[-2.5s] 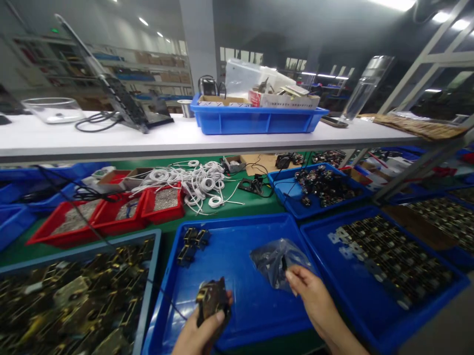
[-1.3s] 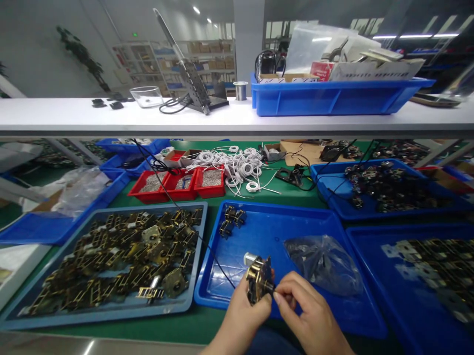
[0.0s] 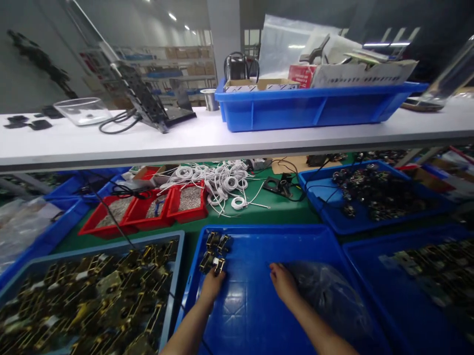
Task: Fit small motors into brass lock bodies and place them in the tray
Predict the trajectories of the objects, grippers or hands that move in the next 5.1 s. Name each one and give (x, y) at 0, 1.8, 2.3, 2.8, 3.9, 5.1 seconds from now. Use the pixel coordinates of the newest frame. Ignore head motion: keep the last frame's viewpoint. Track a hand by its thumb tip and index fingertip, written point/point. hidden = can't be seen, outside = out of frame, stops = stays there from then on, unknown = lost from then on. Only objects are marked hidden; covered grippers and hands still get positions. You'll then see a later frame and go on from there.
brass lock body with motor: hidden outside (449, 299) (304, 349) outside outside
right hand: (268, 273)/(268, 268) (457, 304)/(463, 302) (450, 296)/(455, 308) outside/(302, 324) outside outside

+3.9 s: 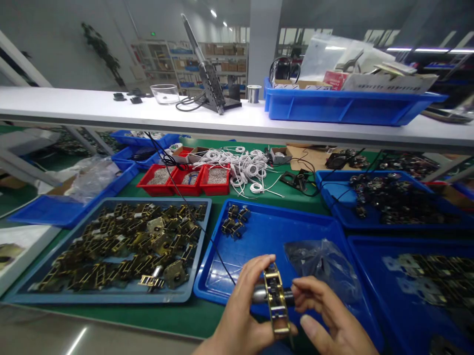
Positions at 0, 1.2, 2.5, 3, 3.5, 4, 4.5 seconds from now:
brass lock body with motor: (276, 301) (287, 326) (285, 324) (280, 324) (281, 320) (277, 306) (271, 298)
left hand: (297, 339)/(270, 263) outside/(277, 279) (285, 341)/(272, 301) (271, 345)/(268, 331) (274, 328)/(269, 308) (276, 328)/(258, 275) (282, 341)/(252, 262)
right hand: (304, 314)/(296, 286) outside/(297, 311) (295, 348)/(287, 321) unknown

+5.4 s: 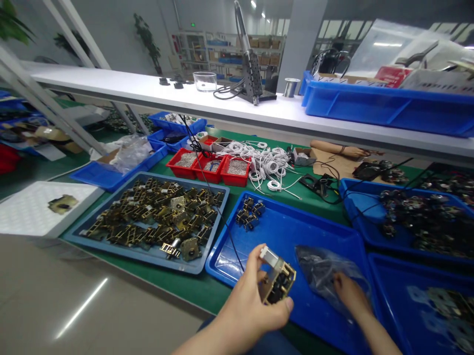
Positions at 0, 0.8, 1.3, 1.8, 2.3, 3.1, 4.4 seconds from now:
brass lock body with motor: (278, 282) (276, 283) (283, 293) (284, 295) (283, 285) (276, 276) (271, 283)
small black ring: hidden hidden hidden hidden hidden (331, 276) (288, 292)
left hand: (289, 305)/(266, 248) (289, 307)/(281, 254) (304, 345)/(282, 259) outside/(286, 262) (293, 337)/(278, 254) (288, 300)/(280, 259) (281, 308)/(273, 252)
right hand: (331, 278)/(332, 279) (328, 276)/(330, 280) (335, 280)/(334, 279) (332, 274)/(336, 277) (333, 273)/(336, 277) (331, 282)/(329, 278) (291, 304)/(282, 301)

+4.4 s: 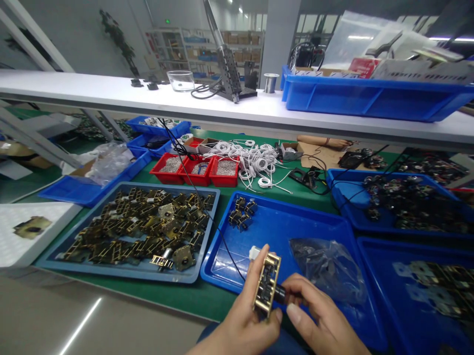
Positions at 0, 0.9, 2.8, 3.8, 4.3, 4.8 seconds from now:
brass lock body with motor: (267, 283) (283, 302) (231, 232) stops
brass lock body with motor: hidden hidden (336, 260) (298, 294) (296, 306) (296, 303)
left hand: (277, 310)/(265, 253) (292, 329)/(278, 276) (307, 285)/(291, 237) (304, 351)/(283, 253) (304, 354)/(291, 260) outside/(279, 251)
right hand: (285, 305)/(277, 303) (287, 299)/(286, 284) (357, 282)/(336, 237) (295, 340)/(305, 252) (292, 326)/(311, 282) (289, 329)/(303, 272)

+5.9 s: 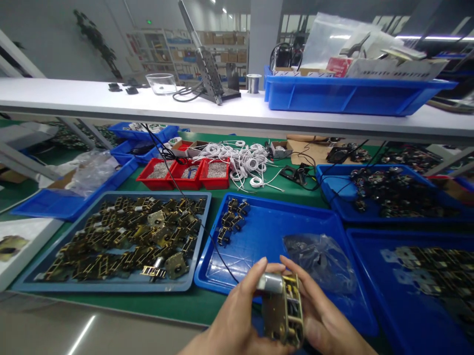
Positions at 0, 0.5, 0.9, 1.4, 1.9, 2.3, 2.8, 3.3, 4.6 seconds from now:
brass lock body with motor: (283, 309) (285, 301) (282, 305) (271, 295) (269, 293) (270, 290) (270, 284) (267, 283) (258, 280)
left hand: (290, 340)/(262, 262) outside/(265, 264) (287, 347)/(279, 261) (272, 308)/(262, 264) (268, 302)/(261, 265) (273, 307)/(258, 256) (284, 305)/(263, 251) (290, 326)/(262, 253) (267, 296)/(262, 251)
right hand: (311, 333)/(279, 262) (295, 336)/(292, 262) (306, 316)/(286, 259) (291, 313)/(279, 294) (297, 303)/(280, 291) (285, 311)/(276, 288) (320, 262)/(319, 265) unknown

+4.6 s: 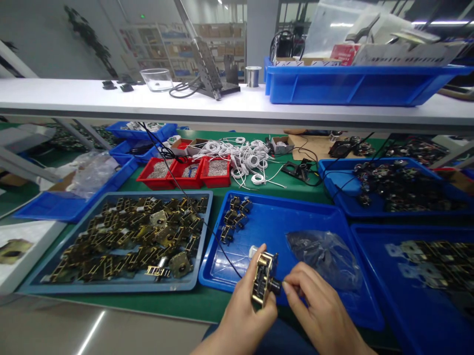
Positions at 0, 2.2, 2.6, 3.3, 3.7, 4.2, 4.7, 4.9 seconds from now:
brass lock body with motor: (263, 279) hidden (236, 239) stops
brass lock body with motor: hidden (441, 272) (315, 264) (271, 298) (272, 299) (281, 301) (277, 289) (279, 292)
right hand: (287, 284)/(285, 296) (437, 259)/(430, 263) (330, 260)/(307, 248) (295, 287)/(285, 285) (292, 289)/(281, 285) (291, 289)/(283, 285) (283, 279)/(278, 283) (285, 280)/(280, 282)

